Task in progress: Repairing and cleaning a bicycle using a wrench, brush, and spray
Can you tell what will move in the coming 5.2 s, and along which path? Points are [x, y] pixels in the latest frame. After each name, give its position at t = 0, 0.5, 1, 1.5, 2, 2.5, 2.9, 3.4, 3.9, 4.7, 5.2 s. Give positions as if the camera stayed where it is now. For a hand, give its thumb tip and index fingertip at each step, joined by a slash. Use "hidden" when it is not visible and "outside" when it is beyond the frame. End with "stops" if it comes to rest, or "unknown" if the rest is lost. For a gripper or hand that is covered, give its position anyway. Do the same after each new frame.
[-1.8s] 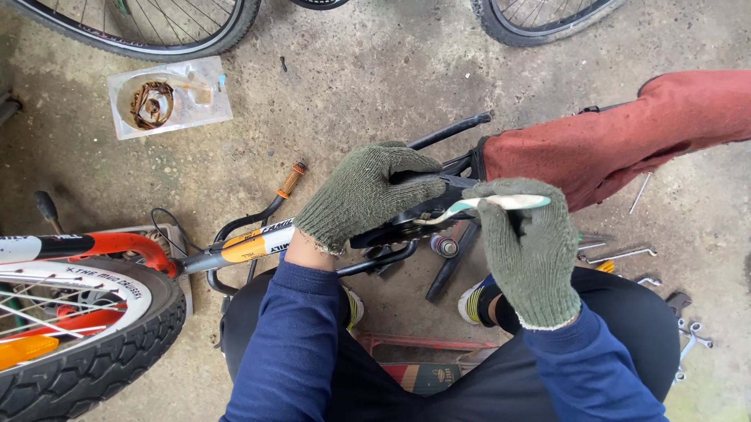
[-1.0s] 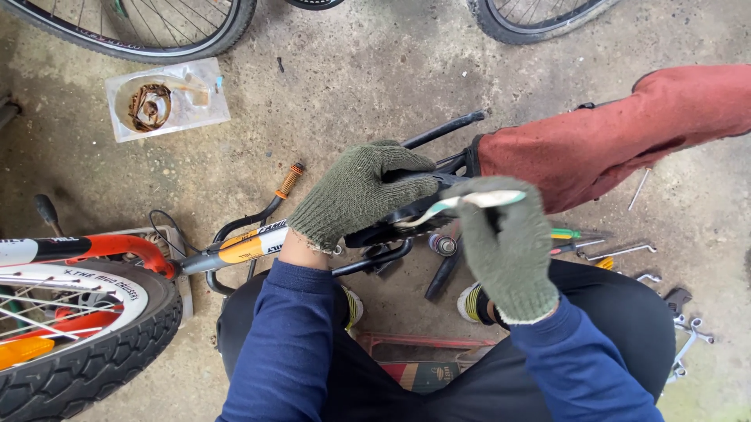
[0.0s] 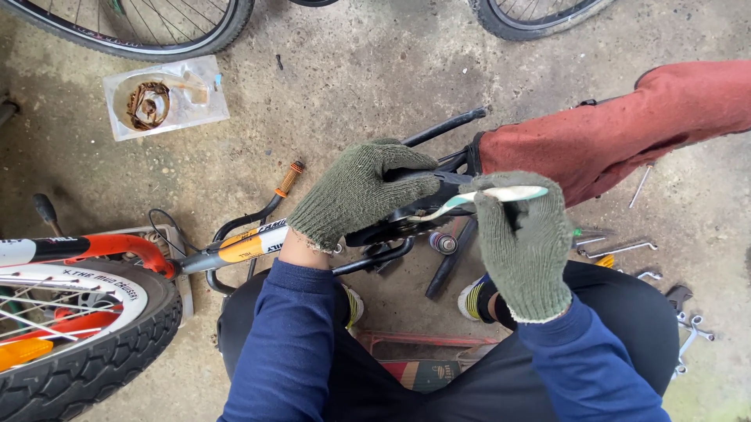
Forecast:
white and green toothbrush: [476, 197] [476, 200] [468, 204] [466, 201] [477, 213] [475, 210] [475, 208] [473, 208] [493, 201] [471, 212] [461, 216]
right hand: [444, 208]/[452, 194] [457, 200]/[466, 188] [440, 212]/[450, 198] [447, 205]/[456, 194] [484, 203]/[507, 188] [491, 199]/[499, 192] [490, 198]/[506, 182] [490, 199]/[496, 199] [510, 190]/[518, 193] [487, 205]/[479, 202] [486, 204]/[480, 200]

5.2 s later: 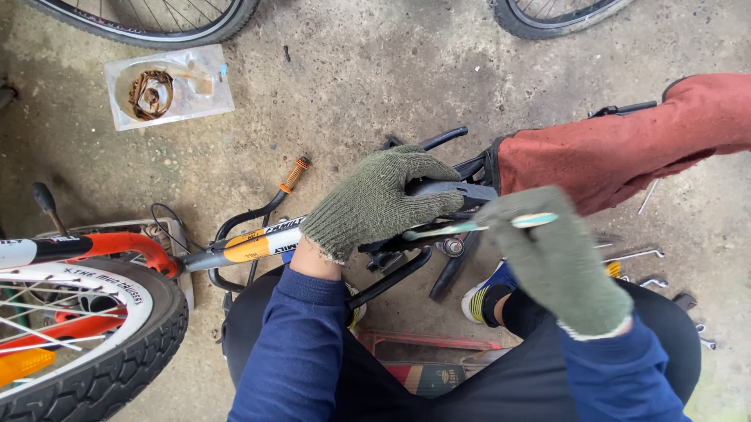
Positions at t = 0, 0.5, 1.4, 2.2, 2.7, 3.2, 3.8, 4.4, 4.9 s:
white and green toothbrush: [479, 225] [464, 231] [486, 224] [495, 220] [493, 219] [480, 224] [468, 226] [511, 207] [485, 211]
right hand: [506, 214]/[500, 210] [475, 222]/[482, 205] [488, 217]/[492, 202] [516, 213]/[508, 209] [511, 216]/[501, 208] [501, 223]/[498, 212] [481, 225]/[481, 206] [525, 204]/[528, 192] [511, 205]/[508, 198]

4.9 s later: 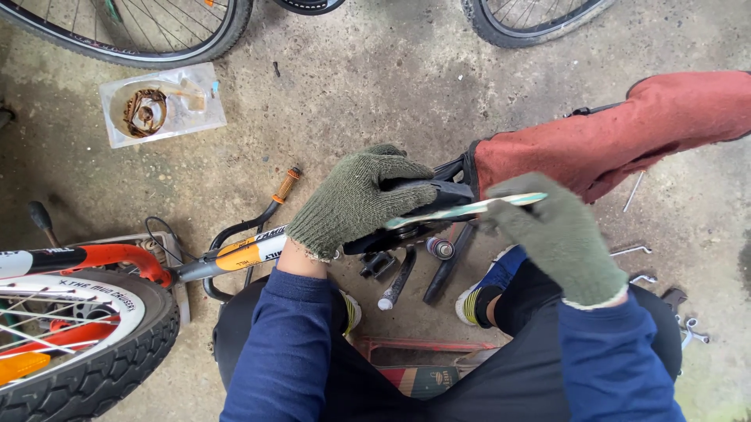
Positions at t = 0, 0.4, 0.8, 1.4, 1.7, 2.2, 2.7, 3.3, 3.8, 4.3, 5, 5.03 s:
white and green toothbrush: [467, 210] [464, 209] [474, 204] [473, 202] [457, 209] [496, 198] [485, 198] [453, 212] [469, 205] [475, 202] [490, 198] [491, 197]
right hand: [492, 203]/[489, 196] [486, 203]/[486, 189] [504, 192]/[501, 184] [495, 192]/[496, 185] [480, 200]/[480, 190] [521, 188]/[516, 192] [503, 190]/[506, 183] [479, 201]/[480, 196] [491, 190]/[491, 187] [505, 188]/[505, 183] [515, 188]/[511, 194] [515, 186]/[512, 197]

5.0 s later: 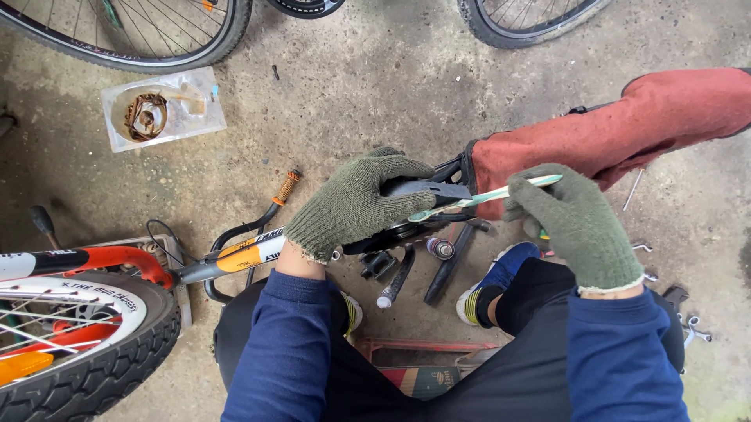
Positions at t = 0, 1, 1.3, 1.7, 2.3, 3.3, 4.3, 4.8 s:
white and green toothbrush: [486, 196] [463, 204] [452, 209] [445, 214] [486, 194] [460, 200] [470, 205] [469, 204]
right hand: [509, 184]/[507, 195] [486, 191]/[484, 190] [484, 195]/[480, 193] [474, 206]/[469, 213] [510, 187]/[508, 185] [481, 196]/[490, 179] [500, 208]/[496, 192] [500, 197]/[508, 185]

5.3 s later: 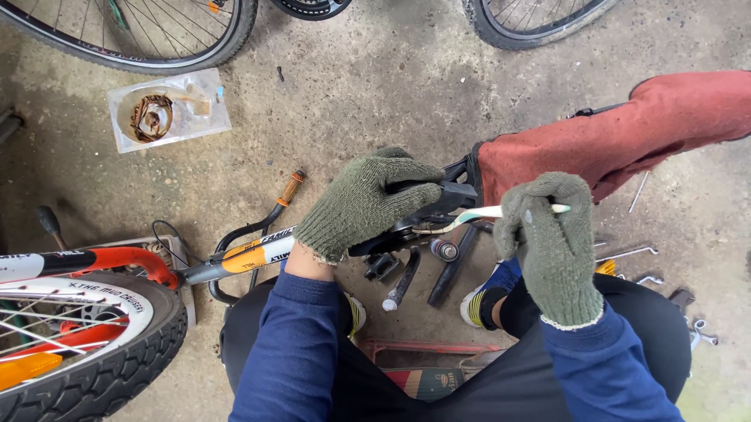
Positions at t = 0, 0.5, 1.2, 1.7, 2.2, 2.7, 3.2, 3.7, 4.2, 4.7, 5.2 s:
white and green toothbrush: [490, 212] [489, 212] [469, 214] [498, 201] [490, 206] [479, 208] [471, 210] [486, 207] [474, 212] [473, 211] [466, 217]
right hand: [527, 200]/[534, 190] [529, 195]/[536, 185] [499, 197]/[502, 191] [526, 185]/[535, 176] [520, 189]/[526, 179] [514, 188]/[507, 188] [494, 199]/[495, 197] [518, 189]/[520, 185] [505, 194]/[507, 191] [514, 187]/[512, 186] [508, 190]/[502, 199]

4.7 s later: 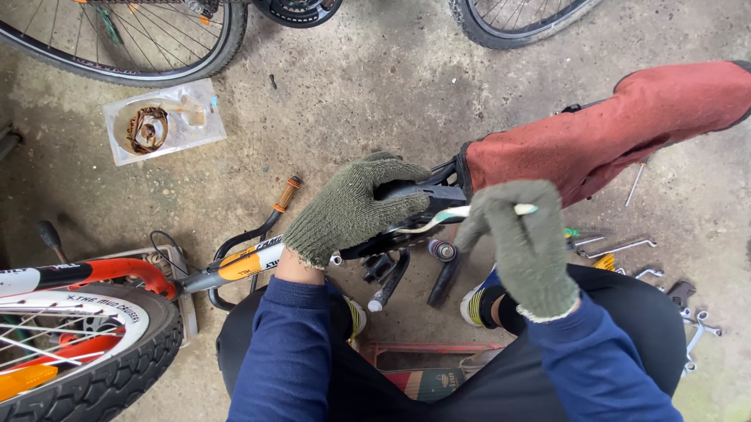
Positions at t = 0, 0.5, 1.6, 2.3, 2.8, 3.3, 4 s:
white and green toothbrush: [461, 211] [453, 217] [480, 205] [477, 206] [467, 217] [464, 217] [456, 218]
left hand: [430, 204]/[433, 174] [430, 203]/[432, 175] [428, 202]/[433, 176] [430, 203]/[432, 173] [427, 202]/[427, 174] [428, 203]/[428, 174] [422, 203]/[414, 155]
right hand: [499, 186]/[498, 185] [494, 189]/[488, 198] [509, 183]/[512, 178] [501, 174]/[506, 169] [483, 189]/[497, 195] [486, 191]/[499, 197] [475, 194]/[488, 210]

